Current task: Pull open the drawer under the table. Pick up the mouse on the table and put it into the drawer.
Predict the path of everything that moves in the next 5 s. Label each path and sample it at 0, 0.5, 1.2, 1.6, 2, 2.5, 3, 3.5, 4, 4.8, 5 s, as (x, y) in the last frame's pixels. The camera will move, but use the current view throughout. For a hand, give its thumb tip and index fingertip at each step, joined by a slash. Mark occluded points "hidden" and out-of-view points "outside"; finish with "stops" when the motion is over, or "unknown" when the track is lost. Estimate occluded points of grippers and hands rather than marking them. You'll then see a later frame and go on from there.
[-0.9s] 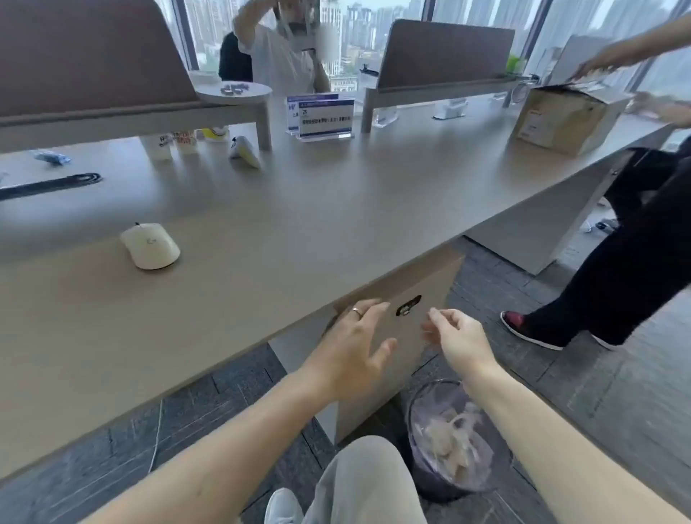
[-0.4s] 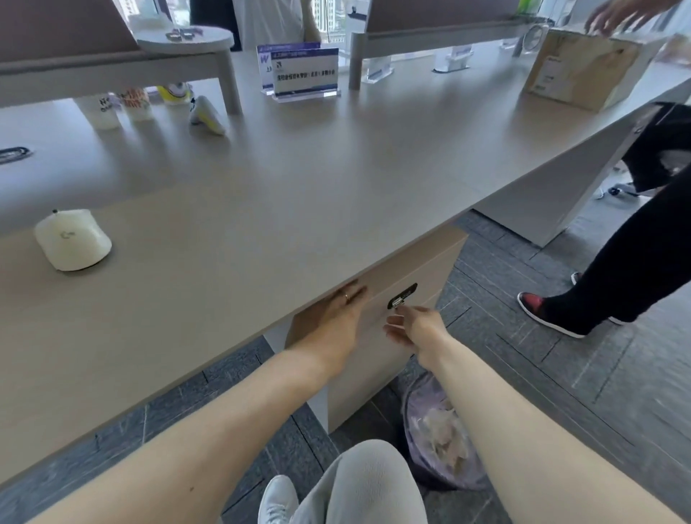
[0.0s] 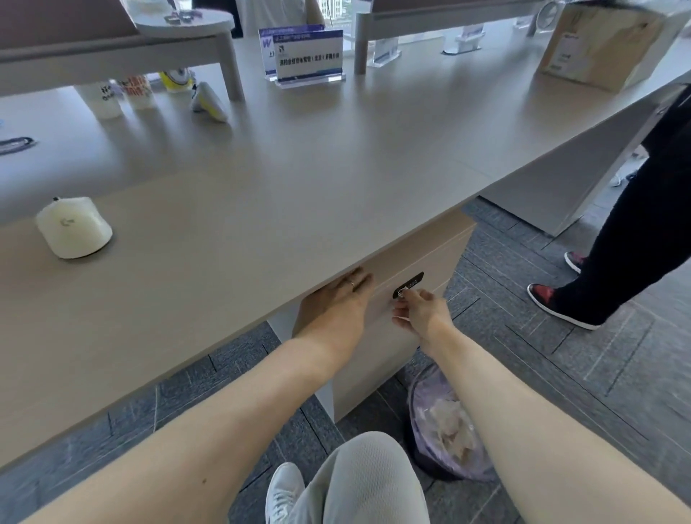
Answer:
light wooden drawer: (412, 281) (420, 312) (471, 373) (464, 366) (459, 364) (463, 370) stops
white computer mouse: (73, 227) (73, 227) (73, 227) (73, 227) (73, 227) (73, 227) (73, 227) (73, 227) (62, 223) (276, 296) (397, 309)
left hand: (344, 305)/(371, 258) (336, 311)/(370, 257) (333, 312)/(372, 266) (333, 313)/(374, 266) (332, 312)/(372, 266) (359, 318)/(373, 275) (37, 257)/(50, 227) outside outside outside (128, 321)/(124, 272)
right hand: (405, 293)/(401, 299) (441, 325)/(430, 330) (568, 442)/(544, 445) (557, 430)/(536, 436) (547, 426)/(529, 429) (587, 400)/(565, 411) (469, 282)/(474, 274) (42, 270)/(82, 219) (35, 234)/(36, 197) (256, 324)/(276, 252) (376, 331)/(411, 266)

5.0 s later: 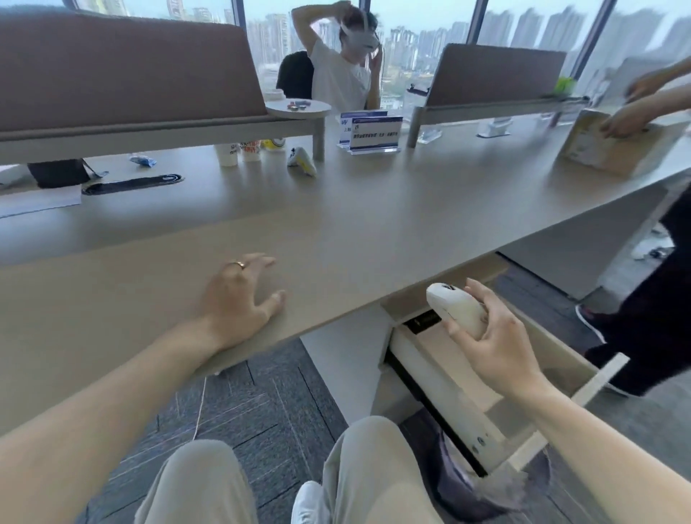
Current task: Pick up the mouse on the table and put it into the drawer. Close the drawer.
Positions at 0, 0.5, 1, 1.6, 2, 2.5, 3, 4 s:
light wooden drawer: (497, 394) (497, 394) (497, 394) (497, 394) (497, 394) (503, 378) (479, 349) (454, 310)
white computer mouse: (458, 309) (521, 343) (491, 341) (490, 347) (502, 350) (502, 350) (502, 350) hidden
left hand: (283, 294)/(273, 266) (447, 341)/(435, 296) (453, 357)/(435, 284) (454, 355)/(435, 283) (453, 358)/(434, 285) (467, 352)/(435, 292) (479, 359)/(434, 291) (466, 360)/(435, 284)
right hand: (444, 321)/(468, 282) (508, 344)/(537, 330) (490, 353)/(504, 337) (492, 365)/(501, 334) (516, 327)/(539, 299) (599, 387)/(575, 380) (539, 342)/(523, 340) (462, 305)/(464, 293)

